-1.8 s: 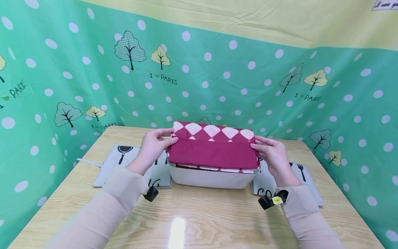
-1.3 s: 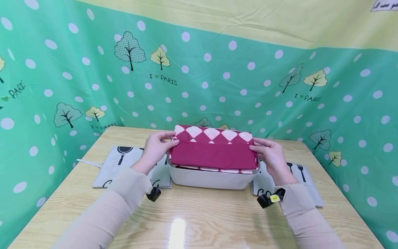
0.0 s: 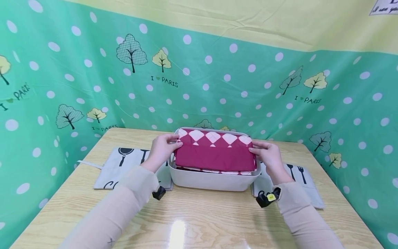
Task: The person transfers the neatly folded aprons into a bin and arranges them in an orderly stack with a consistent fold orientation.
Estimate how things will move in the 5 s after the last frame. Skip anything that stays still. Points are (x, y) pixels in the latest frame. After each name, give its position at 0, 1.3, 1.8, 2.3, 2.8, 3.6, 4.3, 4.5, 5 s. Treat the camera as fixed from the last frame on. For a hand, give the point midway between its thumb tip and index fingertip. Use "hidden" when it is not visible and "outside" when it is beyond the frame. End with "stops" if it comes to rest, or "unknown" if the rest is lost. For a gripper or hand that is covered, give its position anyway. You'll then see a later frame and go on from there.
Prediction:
folded red apron with white diamond pattern: (215, 151) (210, 161) stops
left hand: (177, 140) (178, 138) (177, 137) (175, 143) (173, 151) (181, 167) (190, 179) (192, 183) (195, 188)
right hand: (250, 145) (252, 144) (253, 143) (256, 144) (263, 150) (277, 162) (289, 171) (294, 173) (306, 176)

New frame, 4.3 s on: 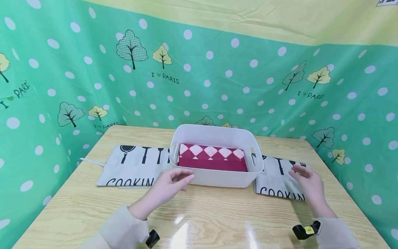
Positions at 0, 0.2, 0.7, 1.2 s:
left hand: (191, 176) (194, 181) (197, 186) (199, 186)
right hand: (292, 168) (297, 170) (309, 173) (312, 178)

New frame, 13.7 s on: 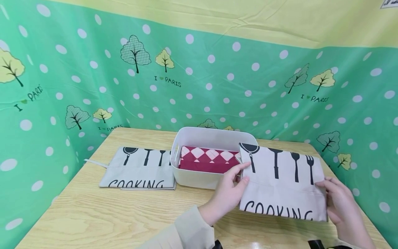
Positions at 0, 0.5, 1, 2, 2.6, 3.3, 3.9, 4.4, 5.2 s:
folded gray COOKING apron with utensil print: (283, 182) (272, 178) (262, 174) (247, 167) (241, 163) (235, 159) (230, 154) (226, 150) (222, 143)
left hand: (249, 171) (236, 163) (226, 159) (210, 153) (203, 149) (193, 143) (189, 139) (187, 135) (184, 129)

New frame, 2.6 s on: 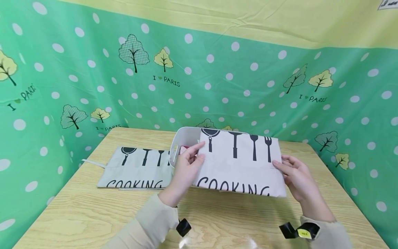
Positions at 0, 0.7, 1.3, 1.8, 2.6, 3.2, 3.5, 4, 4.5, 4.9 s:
folded gray COOKING apron with utensil print: (240, 163) (234, 159) (229, 154) (225, 150) (220, 143) (217, 143) (217, 145) (217, 146) (217, 147) (216, 150)
left hand: (202, 149) (192, 143) (188, 139) (186, 135) (183, 129) (182, 130) (181, 132) (182, 133) (182, 135) (184, 137)
right hand: (273, 158) (267, 154) (262, 150) (259, 144) (254, 137) (250, 137) (249, 138) (248, 139) stops

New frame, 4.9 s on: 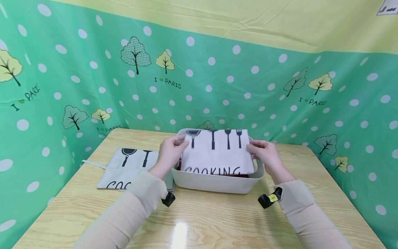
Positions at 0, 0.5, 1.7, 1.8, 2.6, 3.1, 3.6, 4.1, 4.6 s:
left hand: (185, 138) (184, 141) (163, 143) (162, 143) (149, 152) (143, 157) (132, 162) (128, 165) (121, 170)
right hand: (247, 144) (246, 147) (236, 150) (235, 150) (224, 156) (214, 161) (206, 166) (196, 173) (189, 179)

